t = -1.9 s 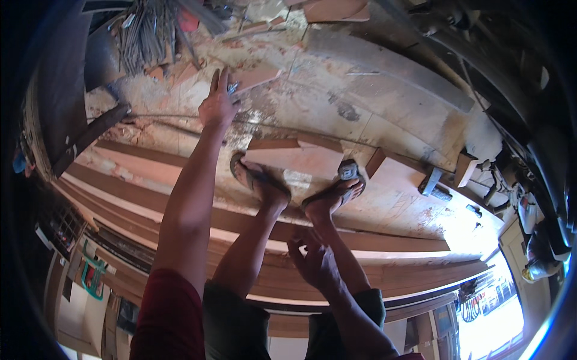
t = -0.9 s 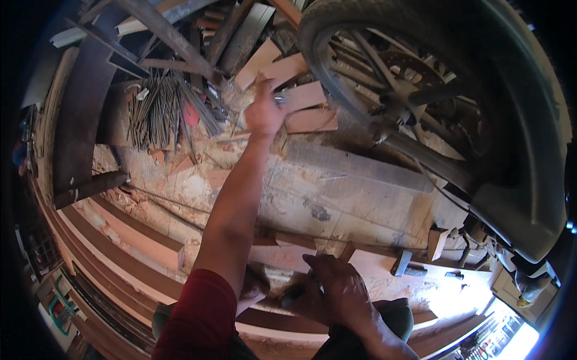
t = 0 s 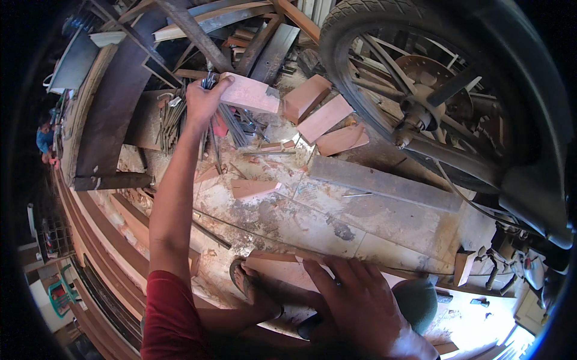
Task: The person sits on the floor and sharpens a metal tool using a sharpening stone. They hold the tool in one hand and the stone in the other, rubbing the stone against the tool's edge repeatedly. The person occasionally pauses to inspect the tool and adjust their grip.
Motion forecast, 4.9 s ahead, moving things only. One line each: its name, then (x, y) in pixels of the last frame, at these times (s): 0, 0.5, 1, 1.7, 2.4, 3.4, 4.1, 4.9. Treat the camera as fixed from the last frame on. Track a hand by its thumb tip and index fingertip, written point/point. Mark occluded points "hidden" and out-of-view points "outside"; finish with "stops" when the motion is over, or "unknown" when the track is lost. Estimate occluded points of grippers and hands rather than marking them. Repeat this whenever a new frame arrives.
bunch of metal nails: (209, 82) (226, 153) (260, 197) (307, 211) (278, 203) (350, 240) (364, 248) (303, 246)
thick tapered wood block: (249, 94) (242, 175) (279, 212) (297, 215) (312, 218) stops
left hand: (229, 80)/(222, 86) (237, 166)/(218, 153) (278, 209)/(255, 207) (320, 217)/(298, 206) (310, 205)/(299, 200) (339, 243)/(344, 235) (368, 252)/(365, 244) (303, 253)/(301, 248)
right hand: (315, 299)/(313, 265) (289, 318)/(275, 292) (415, 216)/(423, 167) (442, 290)/(445, 286) (424, 304)/(435, 294) (449, 295)/(452, 294) (467, 295)/(470, 298) (470, 305)/(472, 303)

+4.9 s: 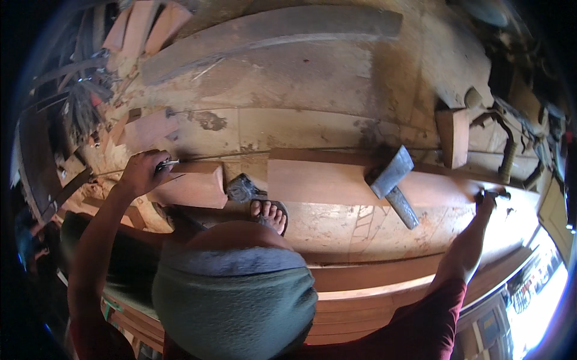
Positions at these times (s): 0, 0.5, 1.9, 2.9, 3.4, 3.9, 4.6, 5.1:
bunch of metal nails: (166, 165) (224, 166) (54, 164) (85, 196) (89, 189) (90, 186) (92, 186) (85, 189)
chisel with wooden handle: (493, 193) (436, 209) (28, 190) (56, 224) (59, 220) (61, 217) (63, 216) (58, 219)
short-handled axe-head hammer: (391, 174) (391, 174) hidden (346, 230) (265, 305) (169, 265) (158, 254) (160, 249)
left hand: (168, 172)/(164, 168) (242, 180)/(240, 168) (56, 153)/(57, 150) (83, 182)/(79, 183) (86, 178)/(83, 179) (88, 175)/(86, 175) (90, 175)/(86, 174) (89, 182)/(81, 177)
right hand: (486, 190)/(488, 188) (405, 238)/(409, 224) (392, 182)/(410, 170) (337, 230)/(342, 233) (276, 265)/(306, 249) (215, 265)/(231, 236) (209, 262)/(226, 234) (210, 255)/(227, 229)

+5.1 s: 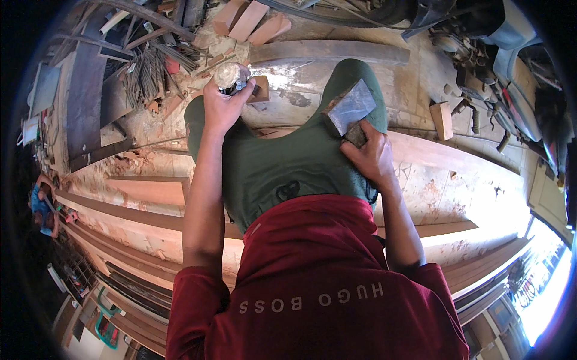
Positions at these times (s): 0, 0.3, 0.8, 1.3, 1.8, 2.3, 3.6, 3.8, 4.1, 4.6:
bunch of metal nails: (239, 85) (237, 84) (241, 89) (242, 88) (248, 87) (253, 87) (252, 87) (249, 89) (261, 84) (255, 89)
chisel with wooden handle: (228, 78) (224, 79) (227, 83) (226, 84) (232, 82) (240, 79) (240, 77) (240, 77) (249, 76) (250, 77)
short-handled axe-head hammer: (350, 109) (349, 109) (344, 104) (345, 104) (345, 103) (327, 75) (244, 70) outside (261, 46) (307, 35)
left hand: (252, 80)/(246, 74) (252, 76)/(240, 75) (254, 77)/(239, 78) (254, 79)/(238, 77) (256, 76)/(242, 77) (260, 84)/(246, 73) (264, 85)/(250, 68) stops
right hand: (345, 144)/(355, 130) (344, 142)/(355, 128) (341, 139)/(351, 125) (343, 139)/(354, 128) (342, 138)/(352, 124) (320, 119)/(339, 100) (280, 89)/(293, 70) (264, 68)/(273, 41) (281, 82)/(293, 64) (273, 85)/(293, 68)

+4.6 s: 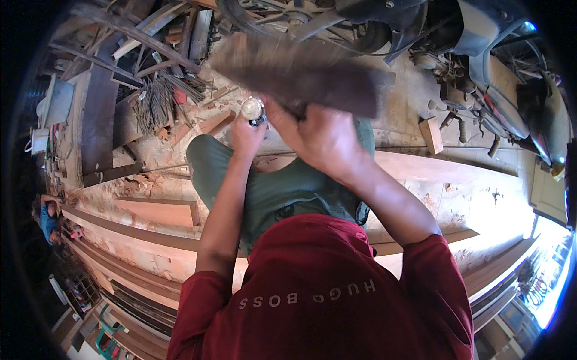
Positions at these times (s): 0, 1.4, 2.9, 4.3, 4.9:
bunch of metal nails: (257, 121) (255, 127) (234, 111) (231, 104) (243, 159)
thick tapered wood block: hidden hidden (275, 111) (274, 109) (245, 124)
chisel with wooden handle: (252, 110) (252, 118) (344, 129) (343, 150) (278, 104)
short-handled axe-head hammer: (296, 76) (324, 71) hidden hidden (355, 137)
left hand: (266, 118)/(257, 108) (264, 125)/(255, 113) (246, 112)/(236, 95) (242, 92)/(247, 99) (210, 124)/(230, 114)
right hand: (271, 118)/(286, 104) (327, 106)/(338, 87) (361, 141)/(363, 133) (356, 159)/(358, 147) (261, 126)/(275, 130)

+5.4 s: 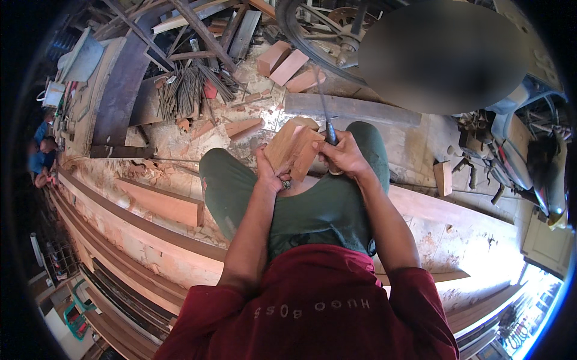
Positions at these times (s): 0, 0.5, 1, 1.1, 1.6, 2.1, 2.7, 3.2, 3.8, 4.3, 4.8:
bunch of metal nails: (286, 184) (288, 172) (262, 164) (258, 163) (252, 126) (247, 117) (270, 118) (272, 118) (269, 117) (260, 107) (236, 112)
thick tapered wood block: (284, 146) (280, 135) (247, 132) (242, 131) (281, 135) (296, 116) stops
chisel with wooden handle: (329, 128) (329, 114) (316, 145) (327, 148) (330, 127) (322, 116) (327, 115) (298, 70) (278, 73) (261, 76) (250, 112)
thin strip of wood: (307, 153) (304, 139) (294, 138) (303, 140) (297, 120) (274, 110) (291, 119) (285, 118) (284, 120) (281, 111) (278, 102)
left hand: (261, 143)/(283, 145) (259, 138)/(282, 135) (230, 148)/(245, 139) (225, 147)/(239, 141) (266, 117)/(257, 122) (270, 114)/(263, 107) (278, 119)/(274, 110) (279, 120)/(275, 112) (276, 118)/(272, 108) (278, 107)/(272, 100) (273, 102)/(271, 97)
right hand: (313, 144)/(316, 146) (309, 122)/(313, 125) (296, 158)/(302, 156) (308, 163)/(313, 161) (307, 144)/(313, 141) (311, 136)/(317, 130) (319, 120)/(314, 107) (285, 88)/(299, 77) (270, 91)/(285, 80) (264, 99)/(276, 80) (283, 119)/(290, 99)

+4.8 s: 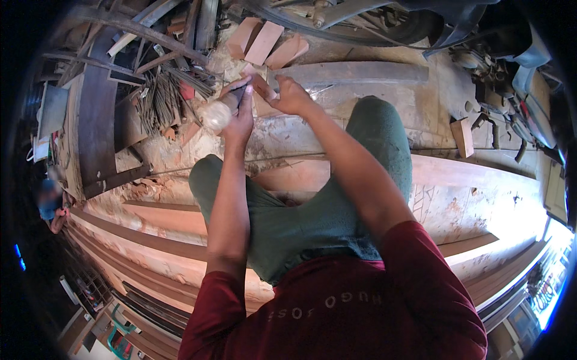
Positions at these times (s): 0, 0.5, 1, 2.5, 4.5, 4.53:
bunch of metal nails: (208, 112) (185, 126) (194, 128) hidden (234, 90) (233, 91)
chisel with wooden handle: (225, 108) (181, 114) (192, 107) (218, 89) (233, 72) (232, 73)
thin strip of wood: (260, 85) (250, 77) (250, 71) (268, 104) hidden hidden
left hand: (249, 89)/(245, 84) (196, 108)/(195, 108) (206, 104)/(197, 107) (243, 82)/(232, 81) (256, 79)/(243, 74) (253, 81)/(240, 76)
right hand: (270, 103)/(273, 79) (257, 97)/(263, 86) (256, 87)/(255, 77) (274, 108)/(273, 105) (387, 125)/(388, 116) (383, 124)/(385, 114)

